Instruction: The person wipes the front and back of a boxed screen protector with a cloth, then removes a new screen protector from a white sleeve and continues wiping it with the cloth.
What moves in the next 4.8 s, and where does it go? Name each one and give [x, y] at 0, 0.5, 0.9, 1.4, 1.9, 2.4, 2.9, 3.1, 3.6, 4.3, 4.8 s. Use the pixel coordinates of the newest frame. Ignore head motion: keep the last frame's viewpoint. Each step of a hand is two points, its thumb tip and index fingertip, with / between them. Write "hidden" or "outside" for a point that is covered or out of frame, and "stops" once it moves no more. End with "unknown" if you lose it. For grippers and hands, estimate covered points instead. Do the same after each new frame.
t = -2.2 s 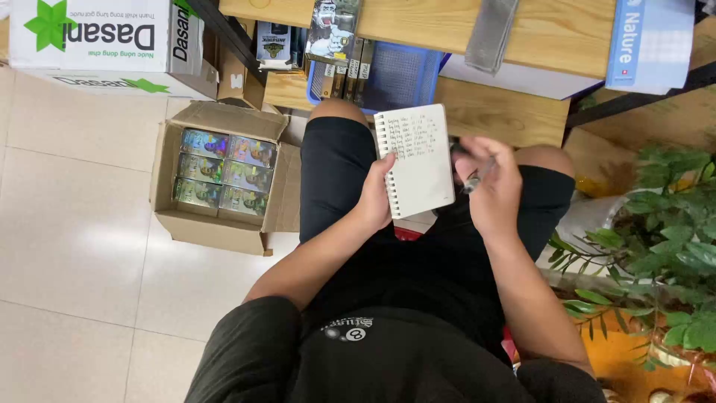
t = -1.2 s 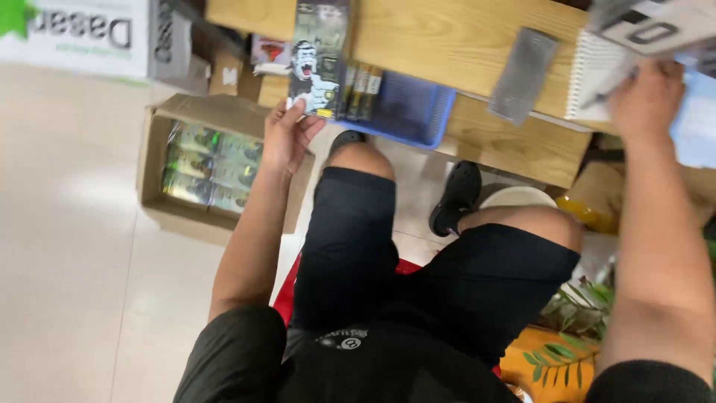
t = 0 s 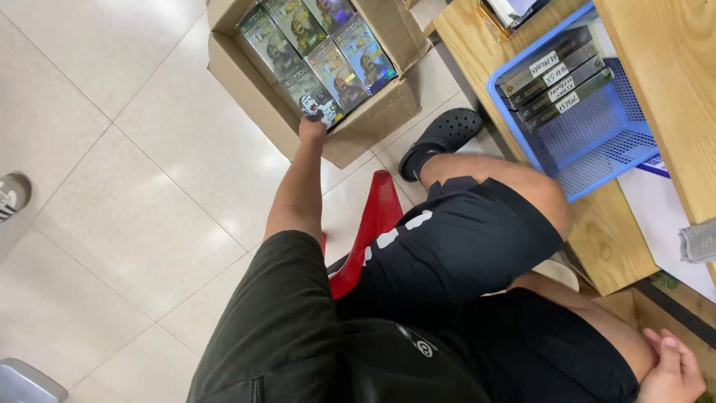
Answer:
dark screen protector box with white gorilla: [313, 98] [269, 175] [267, 206] stops
holographic gold GLASS screen protector box: [571, 100] [571, 100] [571, 100] [571, 100] [571, 100] [416, 85] [436, 97] [457, 103] [634, 204] [606, 208] [591, 208]
gray cleaning cloth: [700, 241] [700, 241] [700, 241] [700, 241] [700, 241] [700, 241] [700, 241] [700, 241] [700, 241] [599, 112] [597, 175]
left hand: [319, 124]/[314, 115] [290, 183]/[255, 183] [351, 210]/[355, 193] [397, 223]/[379, 176] [409, 228]/[395, 181] [406, 211]/[392, 168] [403, 205]/[387, 164] [408, 191]/[394, 153] [532, 182]/[523, 120] [469, 122]/[508, 127] [468, 110]/[513, 115]
right hand: [667, 336]/[662, 329] [649, 313]/[650, 295] [602, 295]/[637, 277] [582, 253]/[601, 241] [447, 177]/[449, 150] [394, 116]/[396, 105] [430, 110]/[452, 90] [440, 124]/[463, 102] [524, 191]/[553, 165] [557, 112]/[588, 108] [562, 142]/[566, 141]

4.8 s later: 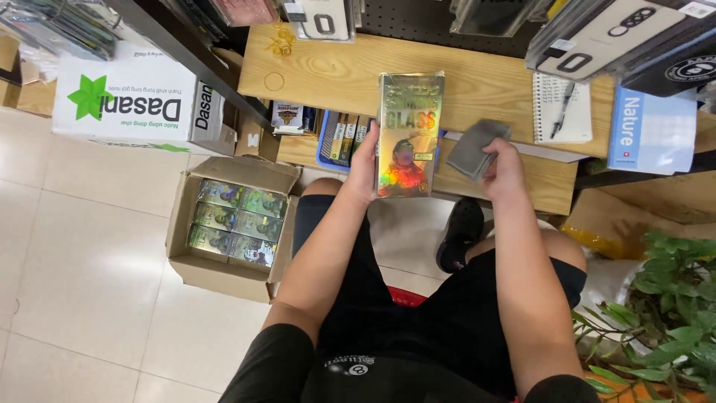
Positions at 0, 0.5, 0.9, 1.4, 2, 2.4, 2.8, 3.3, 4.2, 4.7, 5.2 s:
holographic gold GLASS screen protector box: [408, 135] [407, 129] [441, 140] [463, 168] [460, 168] [464, 165] [489, 156] [458, 165] [422, 153] [418, 153] [427, 160]
gray cleaning cloth: [477, 149] [404, 179] [419, 164] [473, 115] [478, 132] [463, 147] [491, 124] [469, 133] [487, 145] [469, 143] [469, 157]
left hand: [379, 118]/[420, 121] [375, 108]/[414, 114] [402, 127]/[440, 137] [430, 158]/[443, 142] [434, 159]/[440, 134] [447, 183]/[454, 143] [449, 190]/[457, 145] [440, 179]/[447, 139] [397, 152]/[415, 128] [397, 141]/[411, 123] [398, 144]/[423, 141]
right hand: [483, 146]/[488, 146] [411, 189]/[401, 172] [412, 181]/[411, 154] [482, 136]/[483, 113] [499, 140]/[489, 123] [482, 161]/[468, 138] [505, 136]/[495, 120] [475, 159]/[470, 129] [517, 123]/[504, 117] [488, 138]/[481, 138] [472, 143]/[483, 134]

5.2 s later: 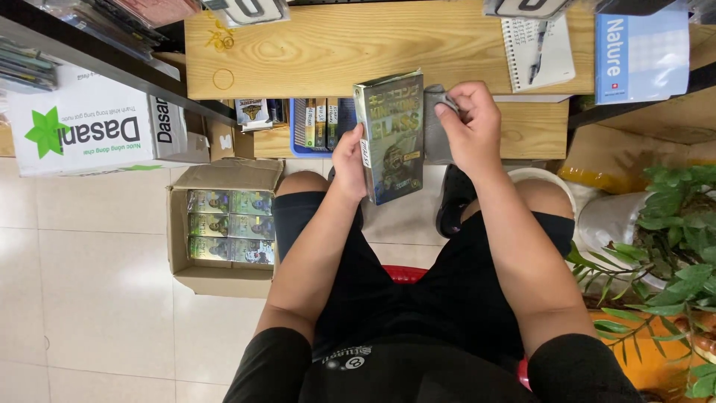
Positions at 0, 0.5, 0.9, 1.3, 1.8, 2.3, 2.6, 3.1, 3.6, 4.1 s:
holographic gold GLASS screen protector box: [392, 137] [381, 132] [336, 187] [332, 289] [320, 323] outside stops
gray cleaning cloth: [440, 123] [433, 125] [453, 141] [447, 214] [411, 288] [393, 301] [409, 294] [399, 301] [404, 286] [397, 318]
left hand: [361, 123]/[389, 114] [346, 117]/[383, 107] [299, 165]/[339, 153] [305, 264]/[312, 239] [298, 300]/[275, 269] outside outside outside outside [270, 401]/[258, 380]
right hand: [440, 106]/[451, 94] [456, 105]/[437, 99] [465, 144]/[449, 132] [465, 200]/[444, 187] [448, 280]/[417, 270] [425, 296]/[402, 291] [437, 293]/[414, 289] [432, 298]/[406, 294] [435, 286]/[412, 280] [417, 307]/[396, 309]

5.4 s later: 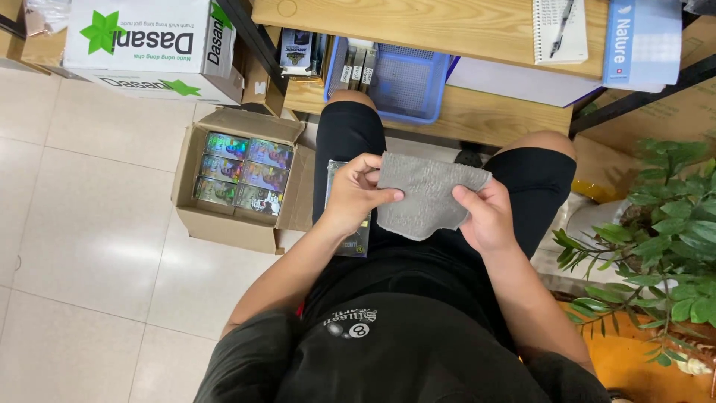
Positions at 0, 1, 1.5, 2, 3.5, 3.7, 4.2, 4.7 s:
holographic gold GLASS screen protector box: [350, 224] [371, 181] [374, 173] [378, 160] [363, 137] [364, 147] [382, 189] [359, 136]
gray cleaning cloth: [428, 196] [402, 137] [426, 146] [436, 106] [414, 205] [429, 192] [384, 150] [371, 188]
left hand: [405, 197]/[393, 169] [386, 185]/[378, 164] [385, 183]/[374, 155] [382, 170]/[372, 150] [316, 120]/[351, 78] [323, 126]/[342, 82] [356, 144]/[380, 106] [311, 102]/[357, 83]
right hand: [457, 187]/[454, 174] [395, 185]/[392, 168] [425, 166]/[419, 144] [430, 178]/[421, 146] [418, 201]/[413, 176] [457, 175]/[446, 186] [367, 218]/[370, 144] [357, 240]/[363, 186]

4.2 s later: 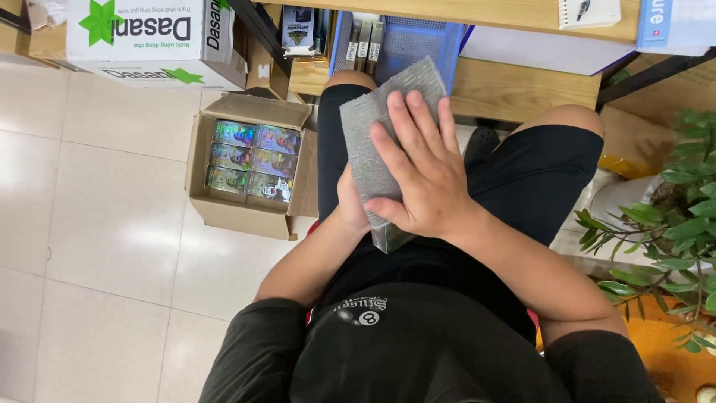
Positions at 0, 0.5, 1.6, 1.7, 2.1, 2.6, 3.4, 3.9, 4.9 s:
holographic gold GLASS screen protector box: [388, 179] [363, 123] [388, 152] [383, 128] [380, 131] [394, 146] [369, 119] [409, 175] [376, 126]
gray cleaning cloth: [389, 137] [377, 177] [399, 146] [392, 160] [415, 173] [394, 138] [392, 182] [439, 149] [399, 185]
left hand: [360, 131]/[385, 86] [310, 86]/[359, 62] [367, 135]/[380, 87] [357, 124]/[365, 78] [382, 108]/[351, 61] [398, 126]/[377, 79] [358, 100]/[318, 52] [406, 151]/[382, 110] [320, 96]/[357, 64]
right hand: [373, 211]/[374, 130] [364, 231]/[369, 175] [392, 181]/[400, 129] [384, 192]/[393, 145] [420, 177]/[422, 141] [398, 165]/[394, 126] [408, 191]/[403, 160] [445, 159]/[453, 113] [387, 233]/[378, 199]

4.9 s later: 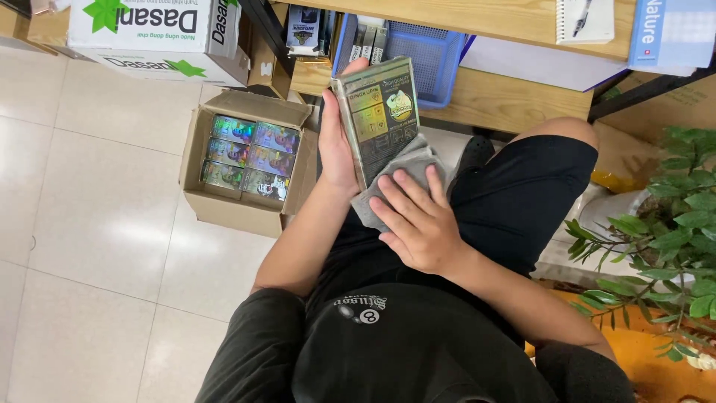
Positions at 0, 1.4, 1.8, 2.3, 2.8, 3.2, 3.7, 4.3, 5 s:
holographic gold GLASS screen protector box: [380, 125] [391, 129] [417, 163] [424, 150] [413, 137] [391, 126] [355, 113] [400, 192] [394, 136]
gray cleaning cloth: [399, 185] [391, 186] [420, 177] [428, 183] [418, 173] [403, 173] [443, 174] [442, 160] [462, 154]
left hand: [328, 92]/[365, 64] [346, 90]/[383, 72] [383, 155]/[416, 122] [394, 170]/[420, 122] [391, 143]/[407, 105] [356, 102]/[380, 77] [277, 118]/[294, 68] [325, 189]/[325, 111] [364, 105]/[355, 82]
right hand: [386, 231]/[379, 197] [385, 241]/[377, 194] [413, 226]/[418, 165] [422, 218]/[445, 157] [418, 190]/[436, 131] [390, 200]/[411, 149] [467, 172]/[453, 155] [465, 158]/[441, 144] [485, 161]/[468, 135]

